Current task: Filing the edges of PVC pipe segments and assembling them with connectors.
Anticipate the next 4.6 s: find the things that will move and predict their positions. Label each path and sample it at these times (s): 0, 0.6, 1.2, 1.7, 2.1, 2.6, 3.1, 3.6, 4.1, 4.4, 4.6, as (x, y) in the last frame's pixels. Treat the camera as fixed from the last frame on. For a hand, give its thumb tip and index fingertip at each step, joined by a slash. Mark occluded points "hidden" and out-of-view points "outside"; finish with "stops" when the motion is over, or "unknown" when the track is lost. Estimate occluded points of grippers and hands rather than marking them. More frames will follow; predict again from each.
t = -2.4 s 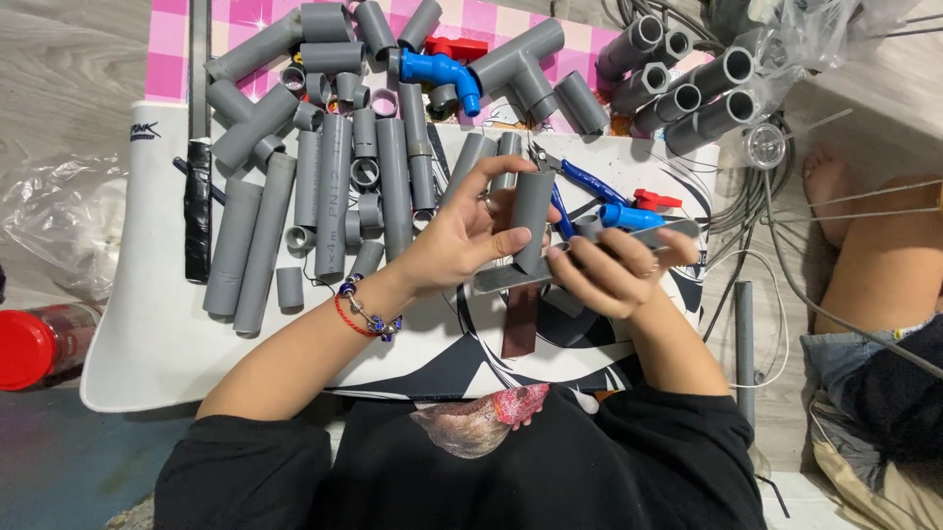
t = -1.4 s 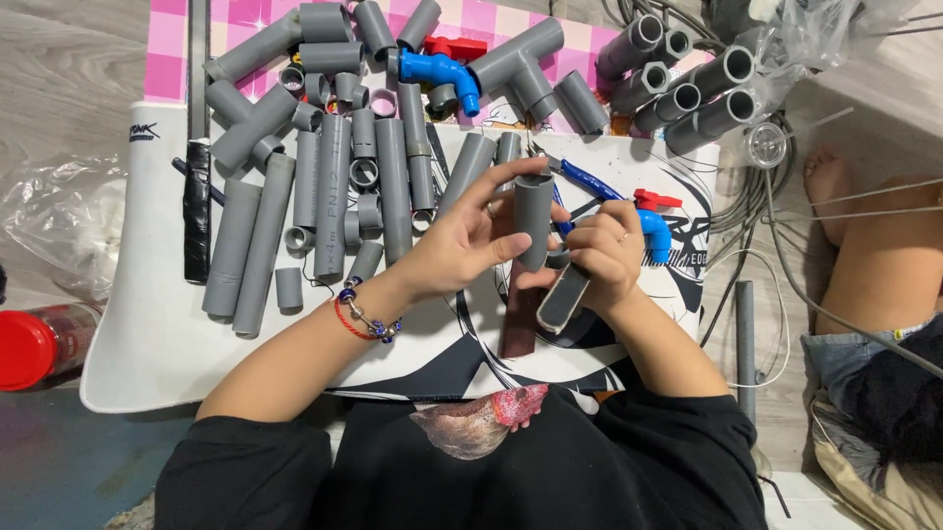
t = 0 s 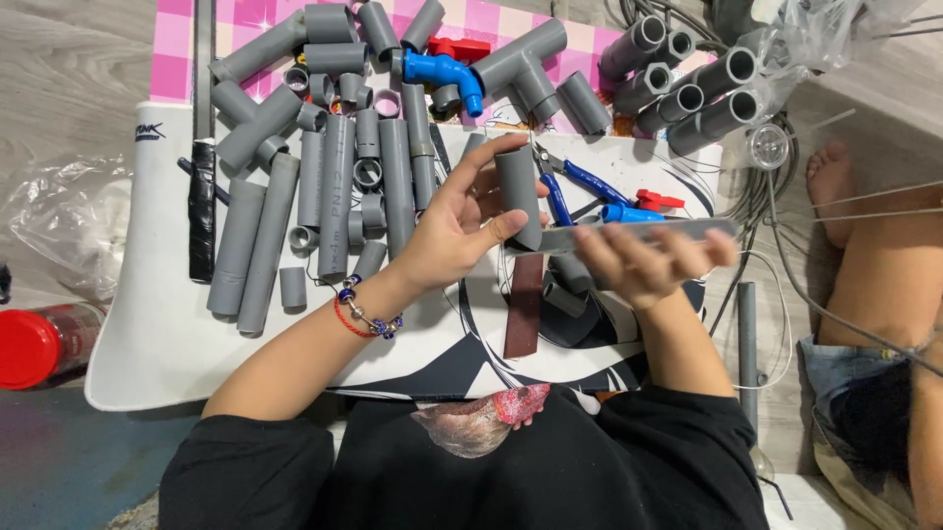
short gray PVC pipe with angled end: (519, 196) (523, 196) (527, 204) (528, 209) (534, 221) (528, 218) (507, 189) (533, 215) (521, 200) (525, 212) (517, 199)
flat dark sanding file: (626, 234) (614, 238) (620, 258) (580, 251) (611, 241) (615, 226) (594, 230) (588, 269) (593, 261) (570, 243) (605, 232)
left hand: (526, 212)/(520, 128) (527, 217)/(525, 133) (533, 227)/(521, 153) (535, 228)/(527, 145) (542, 245)/(541, 159) (529, 231)/(532, 154) (505, 205)/(504, 128) (533, 231)/(539, 150) (520, 209)/(522, 127) (517, 210)/(530, 144) (514, 206)/(520, 137)
right hand: (576, 227)/(574, 225) (570, 229)/(573, 227) (632, 274)/(621, 244) (547, 270)/(555, 245) (599, 243)/(588, 228) (593, 219)/(592, 225) (572, 240)/(584, 215) (558, 249)/(564, 255) (546, 242)/(581, 249) (541, 249)/(551, 245) (599, 228)/(594, 224)

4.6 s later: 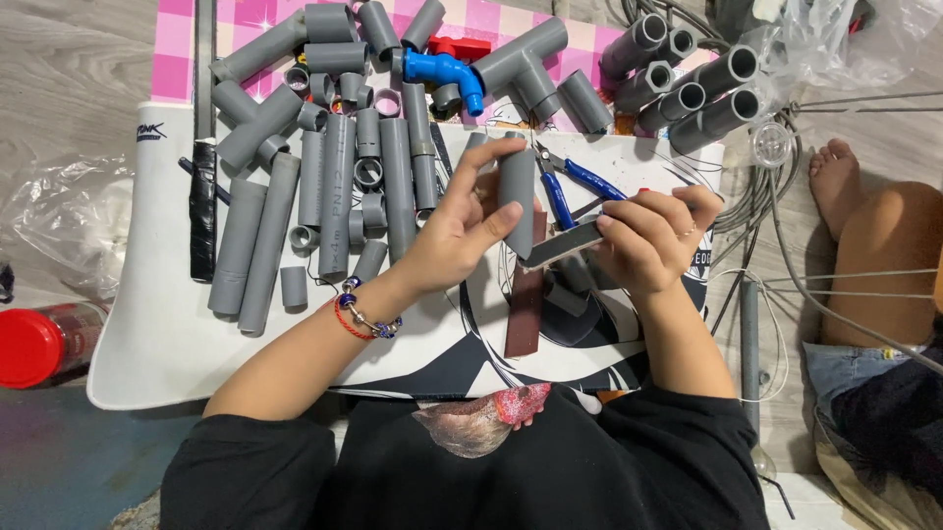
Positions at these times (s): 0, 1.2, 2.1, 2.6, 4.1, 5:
flat dark sanding file: (604, 231) (636, 233) (608, 246) (614, 237) (593, 239) (590, 242)
left hand: (513, 205)/(518, 137) (526, 220)/(524, 154) (526, 219)/(517, 155) (518, 211)/(508, 149) (531, 223)/(521, 158) (531, 226)/(539, 151)
right hand: (598, 227)/(593, 223) (597, 225)/(609, 226) (572, 242)/(573, 244) (596, 236)/(602, 225) (576, 223)/(583, 237) (574, 251)/(585, 224)

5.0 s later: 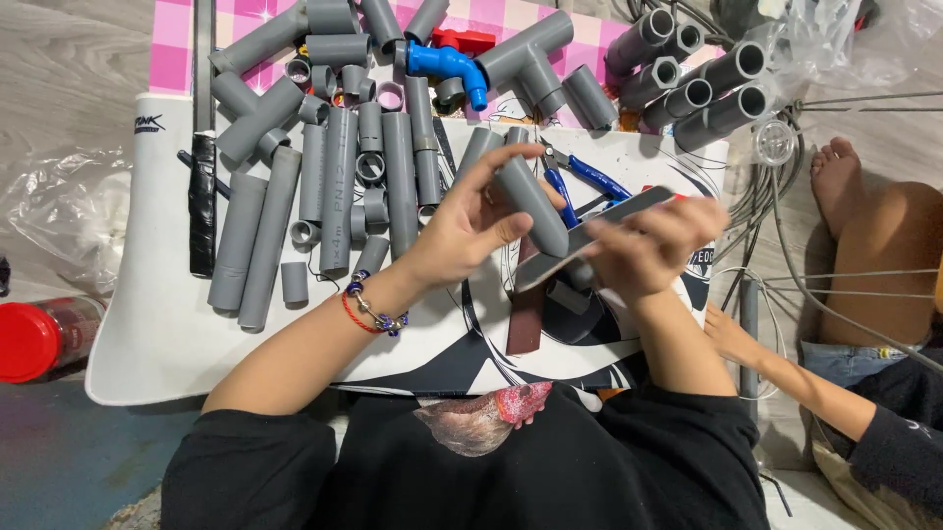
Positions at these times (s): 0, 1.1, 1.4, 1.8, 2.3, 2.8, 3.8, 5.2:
short gray PVC pipe with angled end: (532, 205) (531, 212) (526, 208) (512, 203) (514, 206) (509, 194) (519, 204) (526, 199)
flat dark sanding file: (592, 238) (583, 264) (582, 262) (576, 264) (570, 263) (574, 260) (572, 259) (592, 229)
left hand: (534, 221)/(543, 146) (541, 236)/(548, 157) (540, 230)/(540, 150) (549, 236)/(521, 139) (549, 244)/(520, 136) (539, 224)/(478, 105) (543, 238)/(505, 117) (541, 228)/(536, 140)
right hand: (577, 248)/(587, 221) (551, 250)/(562, 246) (541, 257)/(558, 244) (540, 243)/(550, 237) (540, 241)/(547, 240) (543, 230)/(545, 224) (545, 250)/(547, 240) (582, 234)/(585, 220)

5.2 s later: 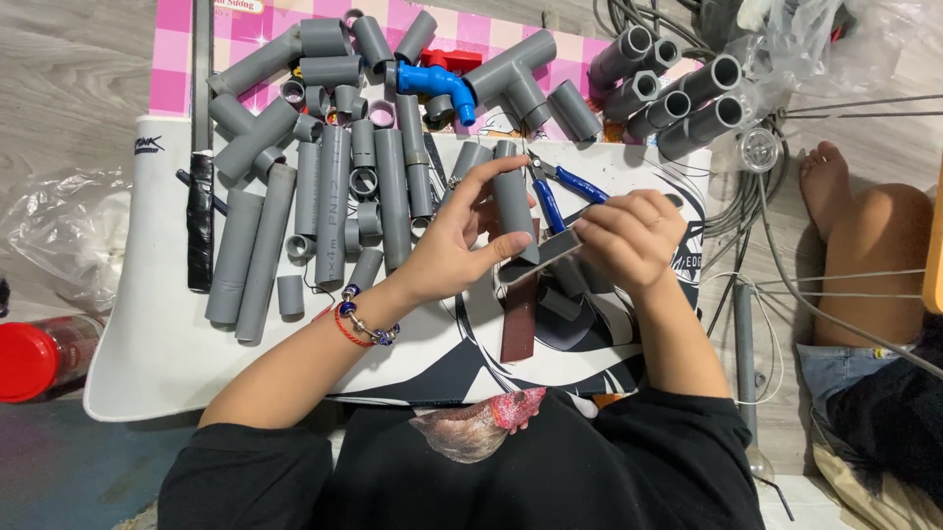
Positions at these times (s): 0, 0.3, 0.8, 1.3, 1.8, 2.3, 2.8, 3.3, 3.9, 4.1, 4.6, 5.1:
short gray PVC pipe with angled end: (514, 211) (515, 211) (519, 217) (519, 216) (521, 218) (525, 220) (524, 218) (525, 221) (520, 218) (523, 222) (525, 218) (529, 227)
flat dark sanding file: (579, 238) (576, 241) (547, 266) (565, 251) (554, 264) (558, 263) (577, 247) (553, 270) (575, 246) (571, 256) (575, 249) (548, 275)
left hand: (530, 238)/(523, 154) (533, 241)/(526, 158) (537, 251)/(533, 169) (537, 252)/(534, 168) (539, 255)/(535, 172) (542, 259)/(537, 177) (543, 254)/(539, 171) (542, 256)/(541, 175) (537, 253)/(535, 169) (540, 255)/(538, 171) (540, 254)/(538, 171) (544, 263)/(542, 181)
right hand: (569, 243)/(573, 230) (569, 233)/(575, 229) (531, 258)/(541, 261) (551, 251)/(564, 244) (538, 258)/(553, 251) (542, 261)/(554, 249) (567, 253)/(571, 233) (538, 273)/(550, 252) (565, 251)/(575, 231) (562, 267)/(573, 242) (565, 269)/(577, 236) (536, 276)/(552, 260)

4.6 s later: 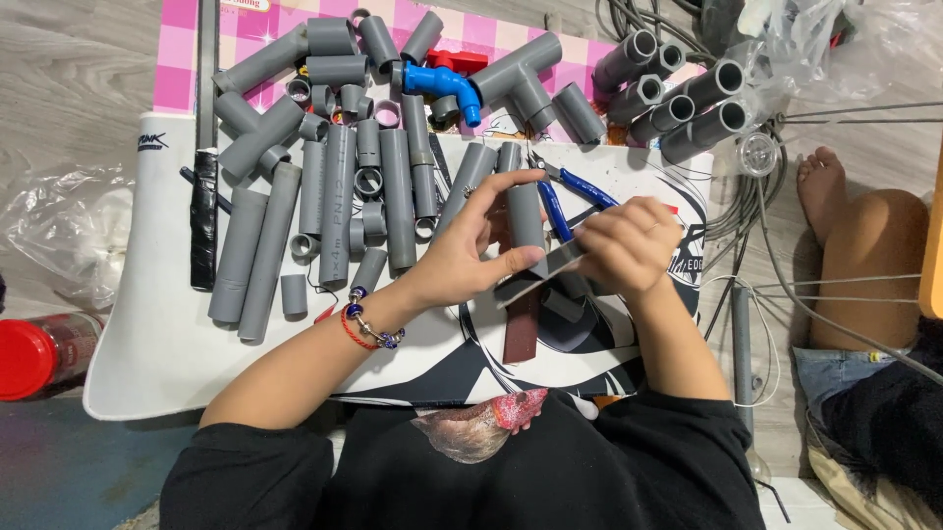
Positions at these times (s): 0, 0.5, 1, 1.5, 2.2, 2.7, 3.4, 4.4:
short gray PVC pipe with angled end: (526, 219) (530, 228) (524, 224) (498, 193) (523, 214) (517, 251) (541, 244) (523, 224)
flat dark sanding file: (576, 250) (549, 275) (577, 246) (662, 202) (550, 278) (550, 267) (578, 266) (578, 273)
left hand: (541, 255)/(539, 173) (545, 264)/(543, 182) (541, 259)/(539, 175) (519, 220)/(503, 130) (535, 243)/(525, 154) (518, 238)/(550, 217) (508, 265)/(556, 218) (493, 239)/(544, 202)
right hand: (566, 269)/(578, 237) (538, 276)/(553, 261) (561, 266)/(581, 223) (661, 215)/(634, 190) (534, 258)/(533, 247) (523, 256)/(532, 208) (533, 265)/(544, 210) (542, 260)/(556, 209)

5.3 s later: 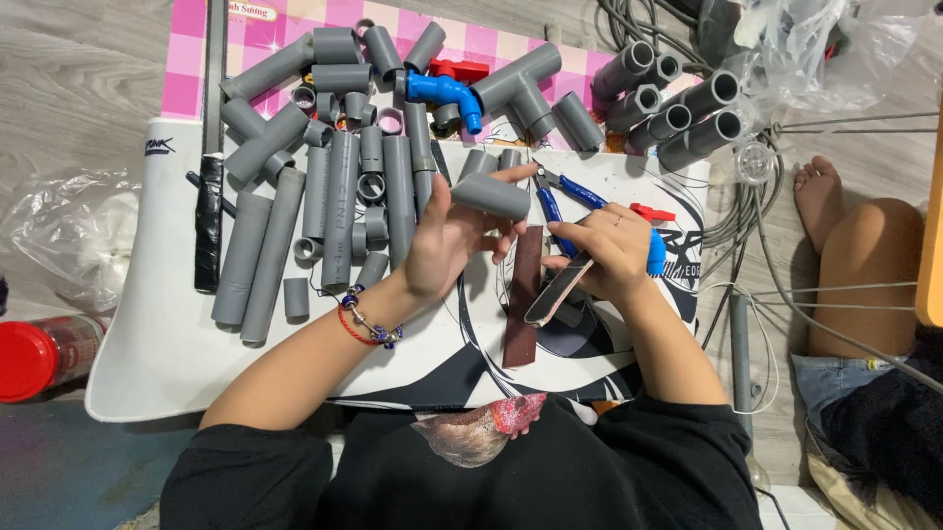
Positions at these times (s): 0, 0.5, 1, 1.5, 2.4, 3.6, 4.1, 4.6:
short gray PVC pipe with angled end: (491, 196) (501, 209) (497, 231) (493, 245) (493, 240) stops
left hand: (432, 172)/(531, 168) (489, 207)/(527, 191) (456, 168)/(525, 236) (485, 183)/(515, 258) (474, 180)/(516, 252) (489, 210)/(522, 234) (490, 203)/(524, 232) (479, 195)/(516, 233)

